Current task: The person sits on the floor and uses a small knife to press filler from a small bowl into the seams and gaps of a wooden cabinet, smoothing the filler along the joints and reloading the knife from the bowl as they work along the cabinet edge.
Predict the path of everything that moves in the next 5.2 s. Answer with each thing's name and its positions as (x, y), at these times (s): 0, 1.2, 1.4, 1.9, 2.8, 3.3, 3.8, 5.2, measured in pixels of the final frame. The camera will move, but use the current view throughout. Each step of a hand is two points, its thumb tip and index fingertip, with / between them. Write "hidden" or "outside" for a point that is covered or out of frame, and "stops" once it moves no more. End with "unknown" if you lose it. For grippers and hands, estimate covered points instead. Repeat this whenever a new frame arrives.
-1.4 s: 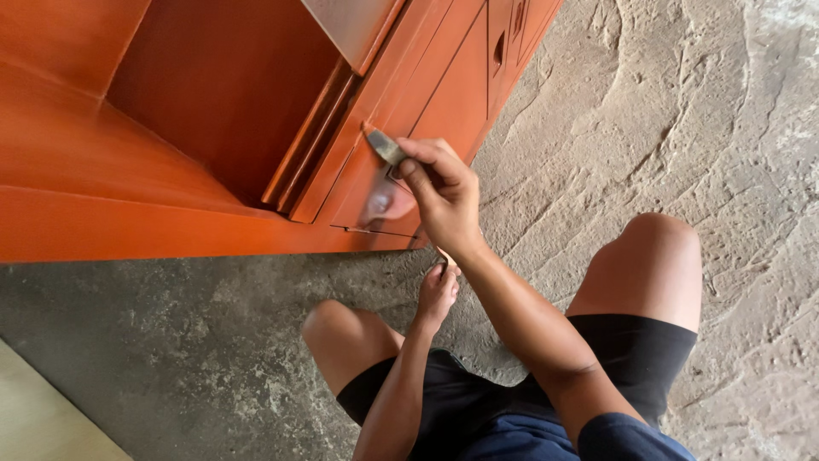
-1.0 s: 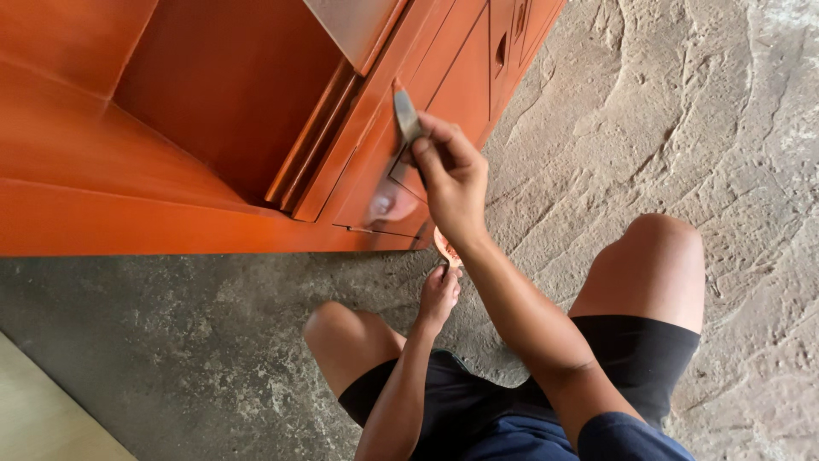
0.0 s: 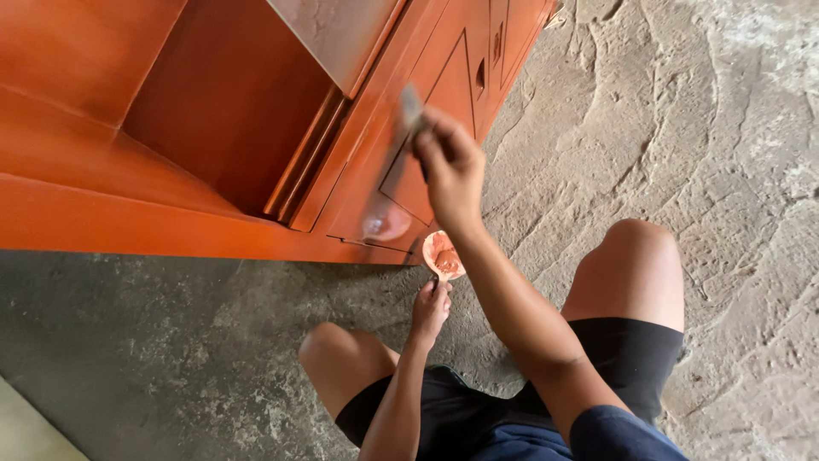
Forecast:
small metal knife with dark handle: (413, 118) (388, 171) (464, 190) (506, 236) (494, 259) (498, 262) (507, 268) (499, 263)
small handled bowl of orange filler: (444, 254) (445, 256) (452, 246) (464, 233) (461, 228) (463, 232) (459, 228) (472, 232)
left hand: (446, 276)/(453, 286) (445, 277)/(452, 287) (447, 276)/(456, 282) (460, 265)/(469, 272) (462, 262)/(475, 268) (465, 264)/(475, 273) (473, 275)/(478, 271) (482, 278)/(480, 277)
right hand: (421, 135)/(419, 115) (406, 177)/(398, 163) (476, 201)/(470, 184) (516, 242)/(509, 234) (506, 263)/(495, 258) (513, 269)/(496, 263) (517, 273)/(511, 261) (514, 276)/(500, 259)

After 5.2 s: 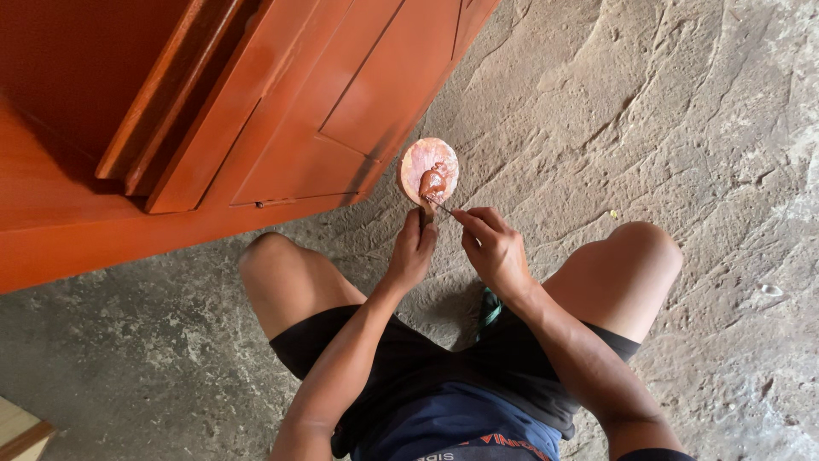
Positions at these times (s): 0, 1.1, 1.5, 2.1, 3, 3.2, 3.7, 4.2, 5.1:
small metal knife with dark handle: (454, 215) (396, 184) (330, 172) (306, 172) (316, 139) (325, 141) (323, 136) (330, 147) (285, 153)
small handled bowl of orange filler: (429, 172) (454, 179) (443, 186) stops
left hand: (432, 224)/(430, 222) (445, 201)/(448, 214) (435, 205)/(437, 218) (428, 222)/(426, 236) (428, 220)/(429, 227) (428, 221)/(425, 223) (432, 220)/(430, 221) (431, 220)/(428, 225) (425, 223)/(426, 233)
right hand: (466, 231)/(456, 211) (402, 196)/(411, 188) (337, 185)/(335, 153) (312, 191)/(314, 150) (326, 171)/(320, 140) (335, 170)/(330, 137) (334, 162)/(325, 133) (339, 159)/(334, 130) (294, 194)/(290, 158)

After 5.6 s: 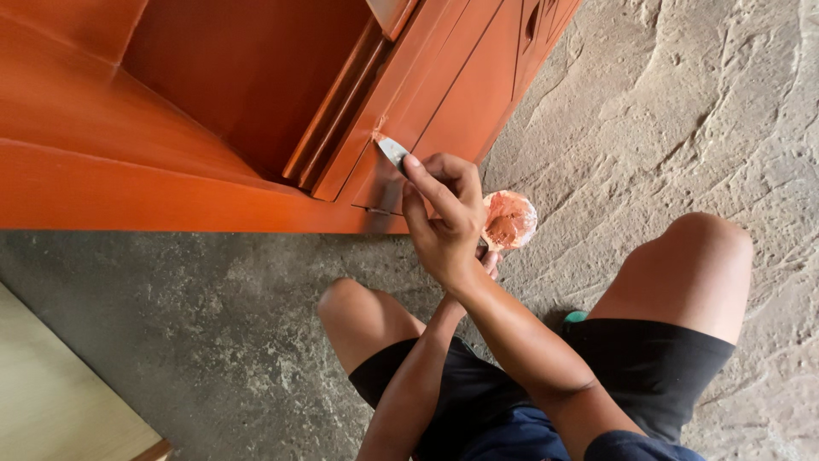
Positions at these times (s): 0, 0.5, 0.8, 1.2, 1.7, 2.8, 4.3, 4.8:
small metal knife with dark handle: (402, 163) (405, 159) (409, 154) (413, 151) (391, 175) (410, 165) (398, 174) (425, 153)
right hand: (410, 186)/(409, 161) (413, 185)/(410, 162) (416, 177)/(412, 154) (420, 177)/(418, 151) (403, 200)/(400, 173) (421, 187)/(414, 163) (406, 195)/(401, 171) (434, 170)/(430, 144)

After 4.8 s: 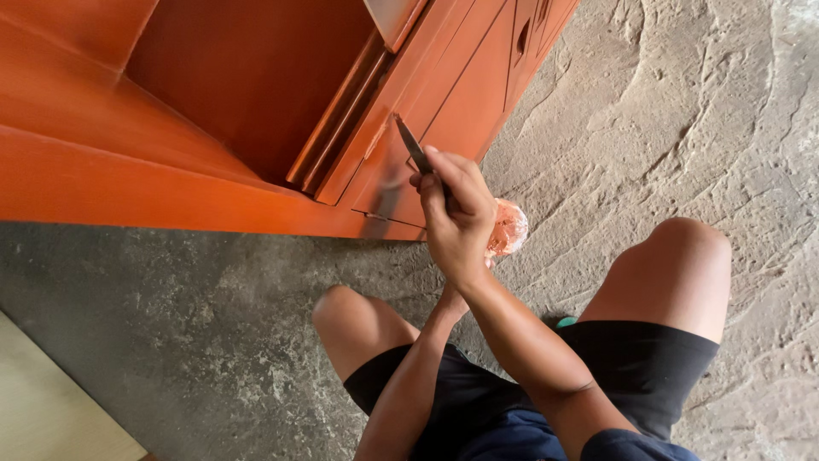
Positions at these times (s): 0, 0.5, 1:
small metal knife with dark handle: (421, 161) (417, 153) (405, 166)
right hand: (430, 177)/(426, 152) (427, 166)/(423, 143) (413, 177)/(407, 156)

